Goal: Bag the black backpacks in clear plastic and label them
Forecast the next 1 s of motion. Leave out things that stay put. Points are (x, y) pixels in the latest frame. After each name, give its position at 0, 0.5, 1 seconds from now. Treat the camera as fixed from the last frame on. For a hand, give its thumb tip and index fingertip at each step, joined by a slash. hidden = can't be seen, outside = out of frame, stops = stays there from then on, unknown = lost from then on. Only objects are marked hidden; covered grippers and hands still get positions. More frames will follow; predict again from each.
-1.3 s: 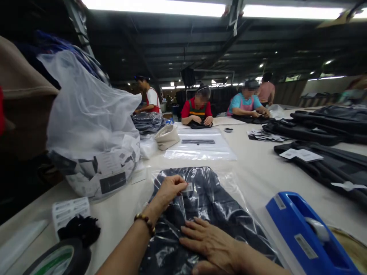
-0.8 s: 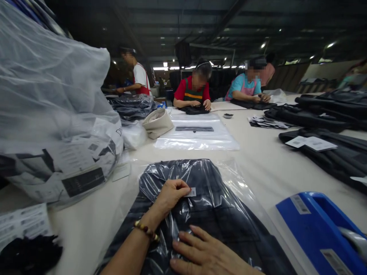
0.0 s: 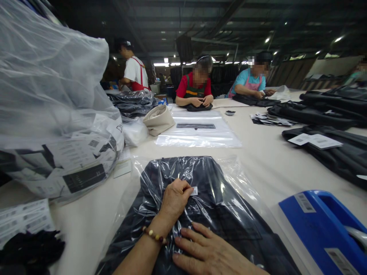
black backpack wrapped in clear plastic: (191, 222) (191, 222) (190, 213)
left hand: (192, 188)/(191, 193) (196, 199)/(199, 193) (208, 222)/(202, 200)
right hand: outside/(176, 260) outside/(174, 260) outside/(162, 274)

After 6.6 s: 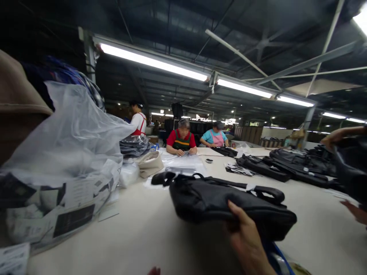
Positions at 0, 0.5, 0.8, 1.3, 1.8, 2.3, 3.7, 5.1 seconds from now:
black backpack with white strap clips: (227, 202) outside outside outside outside (172, 253) (169, 238) (167, 246)
black and white hang tag: hidden hidden hidden hidden hidden (160, 198) (140, 201) (167, 231)
right hand: (227, 203)/(229, 197) outside outside outside outside (178, 258)/(179, 232) (141, 207)/(149, 203) (167, 222)/(167, 225)

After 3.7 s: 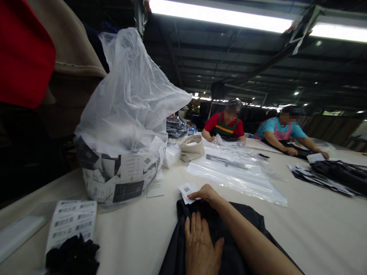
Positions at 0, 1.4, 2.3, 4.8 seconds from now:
black backpack with white strap clips: (221, 248) (229, 264) (232, 266) (234, 233)
black and white hang tag: (188, 192) (240, 264) outside hidden
left hand: (218, 236)/(205, 219) (209, 234)/(213, 215) (210, 239)/(210, 220) (215, 235)/(208, 221)
right hand: (188, 198)/(197, 196) (233, 244)/(231, 244) (239, 255)/(222, 252) (232, 187)/(235, 179)

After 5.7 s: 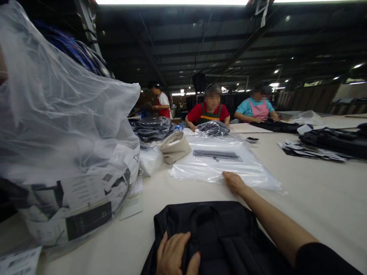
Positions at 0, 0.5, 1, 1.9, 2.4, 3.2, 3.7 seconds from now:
right hand: (221, 179)/(223, 176) (220, 180)/(221, 175) (219, 183)/(219, 179) (220, 175)/(222, 173) (218, 175)/(219, 172) stops

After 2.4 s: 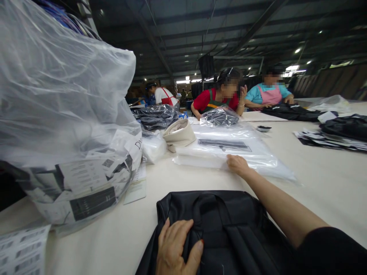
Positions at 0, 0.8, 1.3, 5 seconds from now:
clear plastic bag: (229, 151) (230, 153) (232, 155) (230, 223)
left hand: (198, 245)/(193, 223) (197, 244)/(192, 222) (196, 243)/(192, 222) (168, 192)/(161, 189)
right hand: (224, 164)/(226, 161) (221, 166)/(223, 160) (223, 163)/(225, 158) (231, 207)/(233, 193)

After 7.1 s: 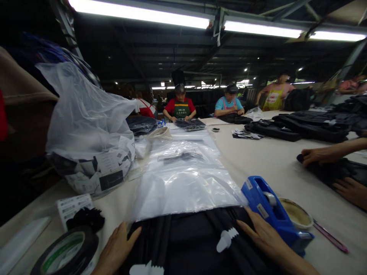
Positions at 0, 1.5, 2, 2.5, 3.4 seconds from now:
black backpack with white strap clips: (189, 246) outside outside (188, 247) (185, 233)

